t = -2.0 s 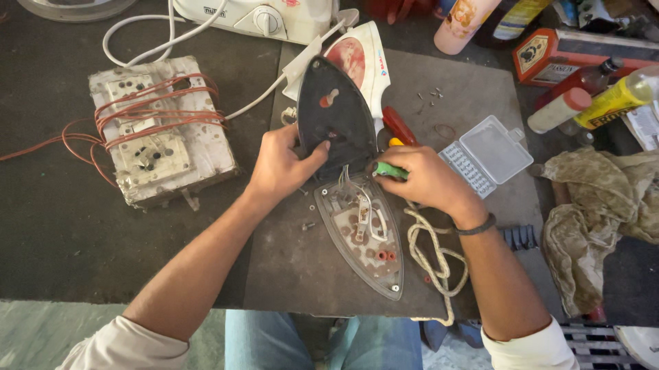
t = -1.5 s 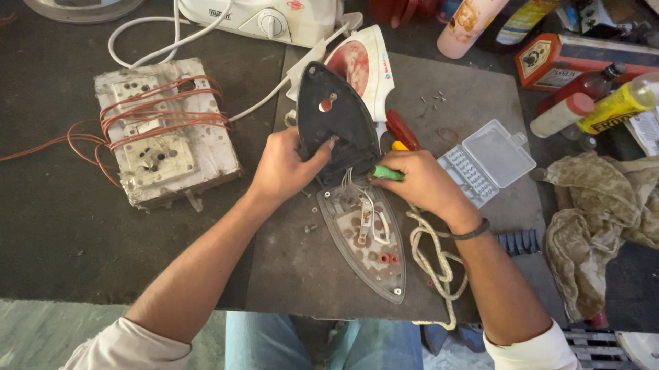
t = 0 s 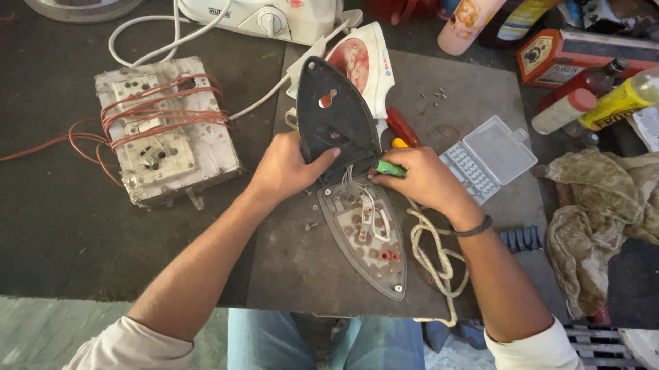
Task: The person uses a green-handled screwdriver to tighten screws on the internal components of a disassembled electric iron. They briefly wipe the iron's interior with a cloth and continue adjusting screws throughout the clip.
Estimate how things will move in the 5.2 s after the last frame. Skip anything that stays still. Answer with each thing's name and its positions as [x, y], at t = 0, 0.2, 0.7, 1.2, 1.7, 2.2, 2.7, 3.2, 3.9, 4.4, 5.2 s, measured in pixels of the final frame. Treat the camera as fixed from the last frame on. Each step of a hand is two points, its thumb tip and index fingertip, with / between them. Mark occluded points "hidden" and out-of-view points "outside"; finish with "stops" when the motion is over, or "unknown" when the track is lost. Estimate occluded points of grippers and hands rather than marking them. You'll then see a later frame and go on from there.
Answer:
green-handled screwdriver: [392, 170] [394, 167] [402, 162] [488, 132] [424, 138] [406, 127] [398, 139] [385, 168] [384, 172] stops
left hand: [335, 155]/[324, 142] [333, 154]/[321, 142] [340, 156]/[331, 136] [314, 134]/[287, 142] [350, 177]/[344, 156] [375, 169]/[372, 156] [366, 173]/[368, 161] [340, 187]/[346, 185] [355, 188]/[352, 184] [360, 191]/[352, 181] [342, 198]/[351, 188]
right hand: [374, 182]/[376, 171] [375, 180]/[378, 169] [379, 171]/[388, 163] [512, 109]/[478, 126] [428, 130]/[413, 143] [399, 128]/[387, 137] [383, 157]/[384, 147] [382, 190]/[387, 178] [379, 189]/[375, 178] stops

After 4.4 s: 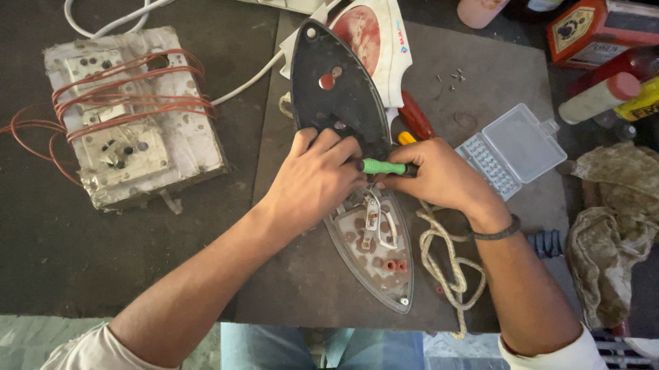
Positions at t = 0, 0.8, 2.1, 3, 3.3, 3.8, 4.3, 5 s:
green-handled screwdriver: [390, 168] [393, 168] [383, 186] [366, 187] [367, 187] [376, 176] [389, 160] [389, 160]
left hand: [362, 189]/[354, 177] [342, 198]/[352, 187] [342, 195]/[346, 185] [336, 209]/[340, 188] [337, 209]/[341, 190] [318, 217]/[325, 204] [317, 204]/[323, 194] [316, 204]/[317, 194]
right hand: [382, 186]/[380, 172] [381, 186]/[382, 172] [370, 202]/[370, 187] [355, 199]/[353, 185] [356, 198]/[353, 183] [359, 194]/[358, 171] [375, 178]/[375, 167] [373, 176]/[372, 165]

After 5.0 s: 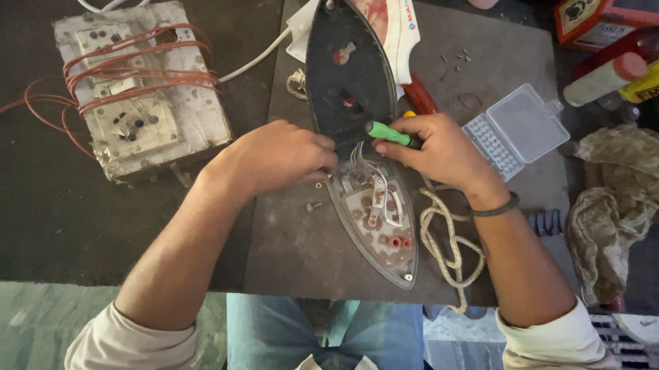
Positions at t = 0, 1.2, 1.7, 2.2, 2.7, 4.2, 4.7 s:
left hand: [321, 179]/[322, 169] [324, 170]/[327, 161] [317, 163]/[333, 160] [321, 167]/[330, 160] [325, 168]/[325, 161] [326, 167]/[332, 160] [315, 160]/[336, 157]

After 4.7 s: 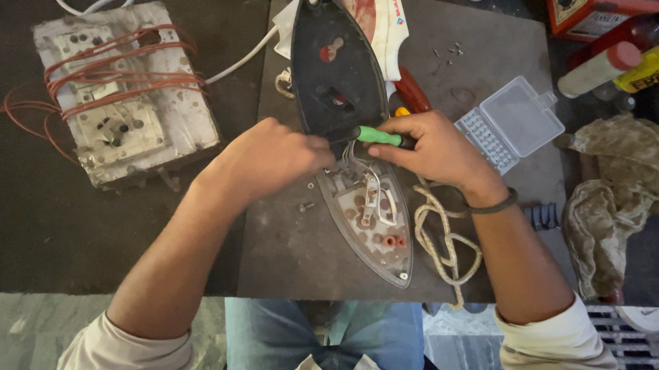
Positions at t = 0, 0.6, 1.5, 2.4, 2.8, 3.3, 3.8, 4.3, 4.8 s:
green-handled screwdriver: [385, 138] [384, 138] [384, 138] [364, 166] [362, 164] [377, 144] [379, 142] [403, 111] [405, 156]
left hand: [307, 160]/[328, 156] [308, 164]/[328, 163] [304, 161]/[329, 160] [328, 180]/[326, 163] [330, 179]/[323, 164] [332, 180]/[326, 167] [334, 180]/[330, 168] [348, 180]/[344, 163] [359, 199]/[371, 178]
right hand: [372, 154]/[372, 139] [372, 155]/[372, 139] [372, 156]/[370, 139] [361, 176]/[348, 158] [356, 175]/[347, 158] [358, 160]/[360, 145] [362, 159]/[361, 146] [389, 130]/[382, 129] [394, 176]/[395, 154]

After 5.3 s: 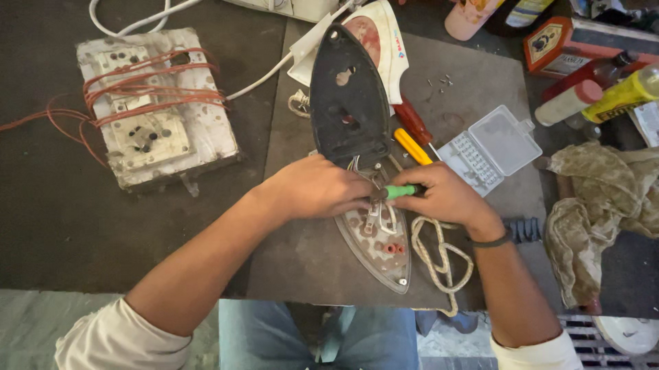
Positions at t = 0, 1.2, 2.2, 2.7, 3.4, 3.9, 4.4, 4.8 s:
green-handled screwdriver: [403, 190] [440, 167] [440, 170] [433, 192] [430, 195] [438, 200] [437, 207] [431, 191]
left hand: [364, 212]/[368, 196] [369, 222]/[382, 197] [369, 224]/[382, 199] [403, 199]/[415, 160] [441, 192]/[465, 180] [440, 209]/[452, 209] [435, 220]/[453, 211] [429, 197]/[451, 185]
right hand: [393, 205]/[391, 191] [417, 190]/[416, 191] [415, 193]/[414, 193] [404, 215]/[405, 209] [402, 215]/[409, 168] [408, 227]/[414, 194] [411, 225]/[413, 200] [443, 194]/[402, 183]

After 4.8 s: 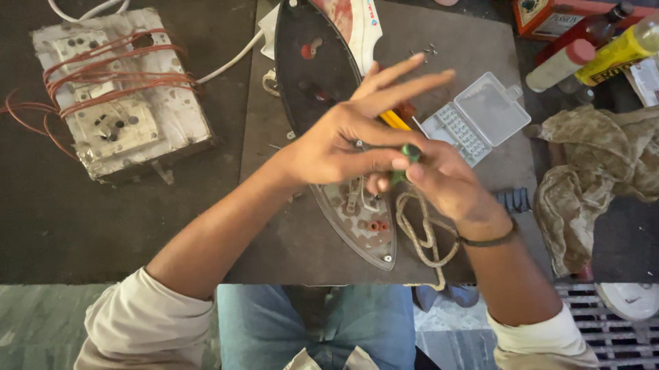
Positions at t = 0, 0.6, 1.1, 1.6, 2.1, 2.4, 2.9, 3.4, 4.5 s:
green-handled screwdriver: [404, 164] [411, 177] [407, 179] [404, 182] [400, 185] [397, 186] [392, 187] [390, 188] [399, 180]
left hand: [400, 171]/[422, 157] [384, 201]/[385, 191] [382, 201]/[394, 193] [384, 199]/[396, 190] [386, 199]/[395, 187] [383, 196]/[393, 185] [381, 198]/[394, 185] [381, 200]/[391, 188] [368, 157]/[378, 147]
right hand: [414, 167]/[377, 159] [456, 135]/[431, 174] [427, 135]/[432, 184] [420, 154]/[443, 179] [418, 119]/[420, 174] [418, 129]/[427, 179] [414, 137]/[432, 178] [414, 145]/[433, 182] [451, 136]/[426, 164]

